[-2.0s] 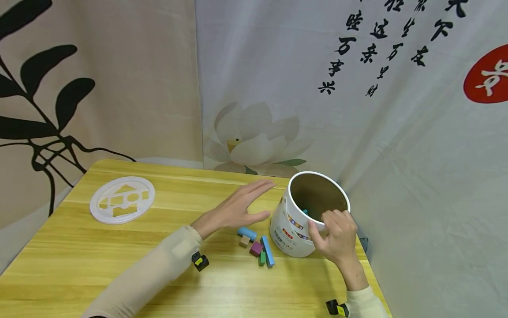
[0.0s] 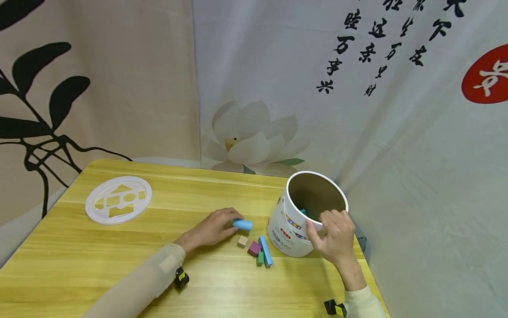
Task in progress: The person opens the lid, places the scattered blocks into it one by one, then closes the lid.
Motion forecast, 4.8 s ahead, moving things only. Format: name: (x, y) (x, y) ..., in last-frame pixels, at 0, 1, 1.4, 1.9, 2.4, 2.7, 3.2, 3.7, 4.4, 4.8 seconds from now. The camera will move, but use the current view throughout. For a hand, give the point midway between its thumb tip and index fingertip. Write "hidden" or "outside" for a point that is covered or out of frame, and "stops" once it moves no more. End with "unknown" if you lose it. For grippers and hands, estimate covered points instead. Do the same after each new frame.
light blue cylinder block: (243, 225) (266, 184) (290, 176) (310, 180) hidden hidden hidden hidden hidden hidden
left hand: (238, 224) (261, 186) (284, 178) (303, 181) (310, 186) (305, 186) (276, 184) (251, 204) (237, 226) (236, 236)

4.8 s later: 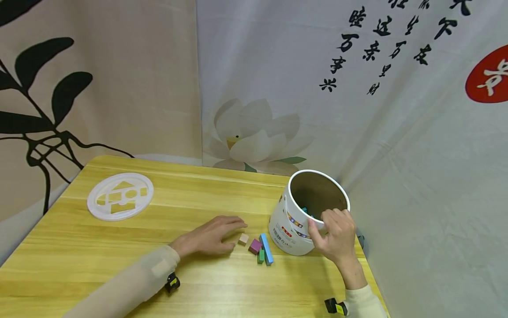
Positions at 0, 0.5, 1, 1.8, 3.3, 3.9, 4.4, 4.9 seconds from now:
small natural wood cube: (244, 239) (244, 240) (244, 239) (251, 224) (316, 187) hidden hidden hidden
left hand: (237, 234) (245, 240) (245, 241) (252, 226) (318, 189) (314, 187) (280, 197) (257, 230)

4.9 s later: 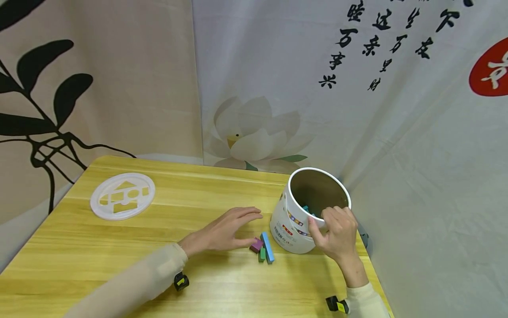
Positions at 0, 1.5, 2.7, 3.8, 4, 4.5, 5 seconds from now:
purple cube block: (256, 246) (251, 236) (297, 174) hidden hidden hidden hidden
left hand: (257, 228) (251, 238) (295, 177) (305, 186) (293, 187) (264, 209) (264, 236)

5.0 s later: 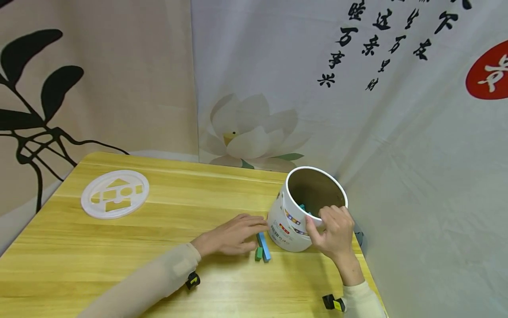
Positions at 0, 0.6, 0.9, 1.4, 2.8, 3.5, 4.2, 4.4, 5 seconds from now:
long blue rectangular block: (264, 247) (263, 247) (261, 246) (255, 235) (304, 181) hidden hidden hidden hidden
left hand: (261, 235) (258, 243) (255, 245) (248, 236) (294, 182) (308, 178) (268, 196) (258, 211) (262, 254)

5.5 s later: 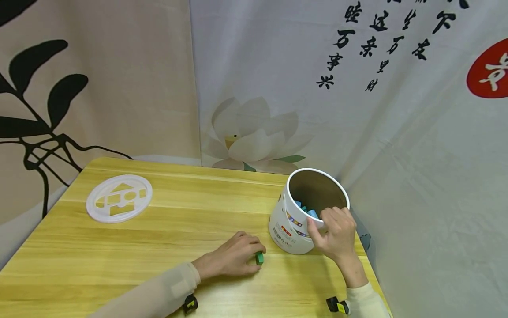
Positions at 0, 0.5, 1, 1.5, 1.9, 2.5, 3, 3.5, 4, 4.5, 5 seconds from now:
small green block: (260, 258) (259, 251) (267, 222) (289, 187) (306, 182) hidden hidden hidden hidden hidden hidden
left hand: (259, 260) (258, 254) (266, 224) (287, 189) (305, 184) (316, 185) (295, 189) (232, 186) (157, 196) (132, 217) (127, 222)

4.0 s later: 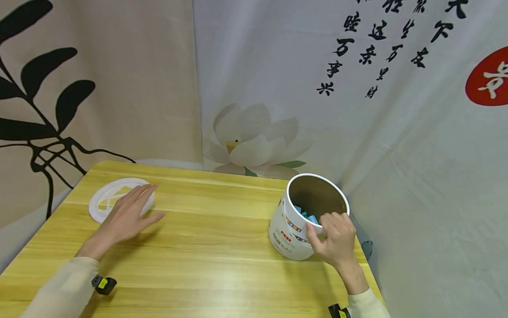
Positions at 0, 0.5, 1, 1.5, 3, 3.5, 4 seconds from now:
white shape-sorter lid: (121, 199) (121, 199) (122, 204) (142, 191) (317, 192) (320, 199) (319, 198)
left hand: (159, 199) (134, 220) (129, 224) (149, 209) (308, 215) (312, 212) (300, 192)
right hand: (314, 229) (314, 230) (314, 229) (315, 228) (341, 202) (337, 204) (336, 204)

